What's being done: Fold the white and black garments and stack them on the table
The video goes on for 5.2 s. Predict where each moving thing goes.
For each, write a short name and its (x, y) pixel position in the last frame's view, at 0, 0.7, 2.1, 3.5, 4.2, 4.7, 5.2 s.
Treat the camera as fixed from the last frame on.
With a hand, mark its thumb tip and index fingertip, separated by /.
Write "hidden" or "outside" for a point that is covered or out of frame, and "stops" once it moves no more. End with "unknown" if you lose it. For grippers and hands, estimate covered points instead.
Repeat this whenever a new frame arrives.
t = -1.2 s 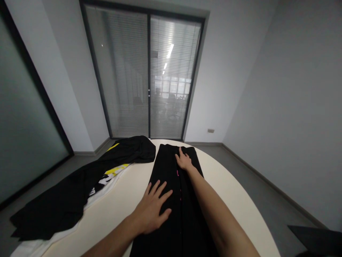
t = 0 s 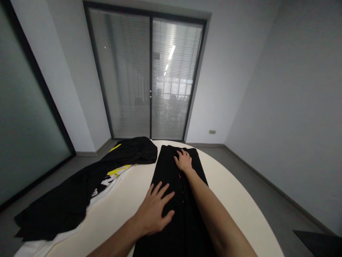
black garment with small pink print: (176, 193) (176, 193) (176, 193) (184, 203) (184, 194) (185, 193) (183, 188)
right hand: (175, 157)/(177, 152) (176, 171)/(180, 165) (179, 175)/(182, 168) (190, 212)/(187, 189) outside/(192, 249) (194, 248)/(188, 236) (194, 214)/(192, 212)

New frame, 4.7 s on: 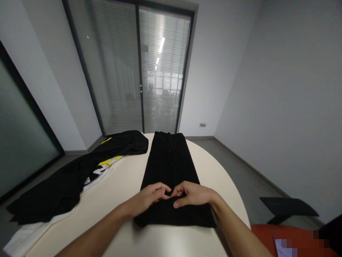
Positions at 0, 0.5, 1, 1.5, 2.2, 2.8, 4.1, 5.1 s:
black garment with small pink print: (170, 173) (170, 170) (170, 177) (166, 179) (167, 171) (167, 172) (167, 177) (165, 194)
left hand: (166, 191)/(171, 193) (158, 189)/(159, 187) (147, 217)/(141, 215) (151, 193)/(152, 194) (148, 175)/(146, 160) (145, 177)/(147, 164) (148, 186)/(151, 178) (121, 229)/(136, 218)
right hand: (175, 208)/(172, 203) (176, 186)/(176, 186) (180, 226)/(178, 215) (172, 198)/(173, 196) (179, 168)/(180, 165) (183, 178)/(185, 174) (182, 179)/(182, 173) outside/(199, 231)

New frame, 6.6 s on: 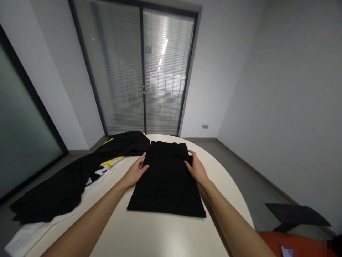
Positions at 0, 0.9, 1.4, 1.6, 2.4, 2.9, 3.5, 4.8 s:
black garment with small pink print: (167, 177) (167, 174) (164, 198) (165, 197) (165, 202) (166, 205) (166, 198) (165, 197)
left hand: (148, 164)/(148, 154) (144, 174)/(144, 166) (147, 174)/(146, 166) (152, 188)/(153, 182) (142, 192)/(144, 188) (148, 169)/(148, 166) (148, 162)/(151, 157) (146, 169)/(144, 162)
right hand: (186, 161)/(188, 153) (167, 212)/(163, 206) outside outside (179, 193)/(181, 191) (190, 174)/(185, 172) (187, 160)/(188, 159) (187, 167)/(191, 163)

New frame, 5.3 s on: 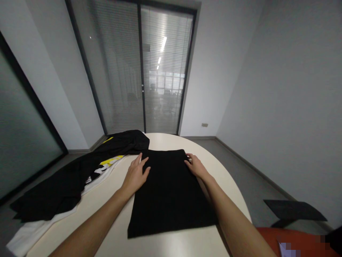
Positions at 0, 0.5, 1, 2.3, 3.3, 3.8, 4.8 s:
black garment with small pink print: (168, 189) (168, 189) (168, 190) (173, 176) (171, 177) (171, 174) (167, 198)
left hand: (149, 167)/(148, 158) (157, 201)/(160, 178) (132, 211)/(132, 196) (147, 170)/(147, 166) (143, 178)/(146, 175) (149, 194)/(155, 184) (148, 169)/(149, 163)
right hand: (186, 160)/(186, 154) (177, 177)/(176, 168) (181, 170)/(182, 163) (190, 158)/(190, 152) (184, 166)/(182, 159) (166, 219)/(162, 192) (167, 183)/(165, 180)

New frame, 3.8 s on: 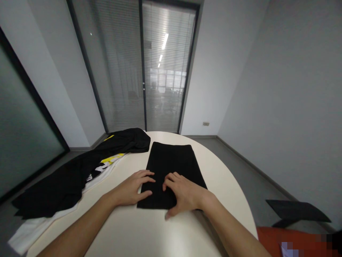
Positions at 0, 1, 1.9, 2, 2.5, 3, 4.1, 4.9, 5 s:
black garment with small pink print: (172, 173) (168, 197) (167, 196) (167, 196) (168, 194) (169, 178) (170, 195) (170, 185) (169, 181)
left hand: (150, 193)/(156, 183) (148, 168)/(150, 161) (149, 161)/(147, 157) (148, 161)/(146, 156) (147, 159)/(148, 152) (148, 146)/(148, 143) (138, 214)/(141, 204) (146, 166)/(145, 160) (146, 164)/(145, 158)
right hand: (167, 218)/(163, 191) (168, 182)/(166, 179) (188, 160)/(192, 161) (189, 159)/(192, 160) (194, 157)/(196, 155) (199, 152)/(198, 152) (203, 186)/(206, 189) (192, 163)/(191, 159) (191, 160)/(191, 157)

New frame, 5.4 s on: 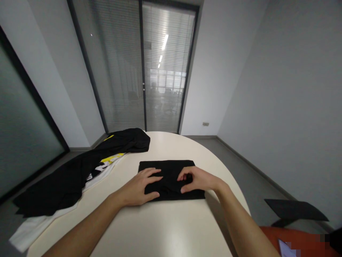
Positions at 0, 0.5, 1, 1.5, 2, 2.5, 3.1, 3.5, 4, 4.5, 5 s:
black garment with small pink print: (169, 180) (170, 180) (170, 181) (166, 182) (180, 179) (180, 178) (196, 162) (204, 156) (207, 155) (210, 156) (210, 156)
left hand: (158, 196)/(165, 179) (157, 199)/(165, 188) (157, 190)/(160, 170) (141, 164)/(146, 168) (165, 193)/(171, 187) (168, 213)/(181, 202) (159, 181)/(162, 170) (154, 174)/(154, 168) (154, 174)/(154, 169) (153, 173)/(154, 167) (117, 159)/(115, 153)
right hand: (182, 190)/(179, 181) (180, 182)/(185, 186) (173, 211)/(161, 178) (185, 193)/(172, 187) (189, 160)/(195, 169) (188, 163)/(193, 168) (202, 151)/(205, 152) (211, 148)/(216, 151) (203, 144)/(208, 142) (197, 150)/(201, 148) (190, 156)/(190, 153)

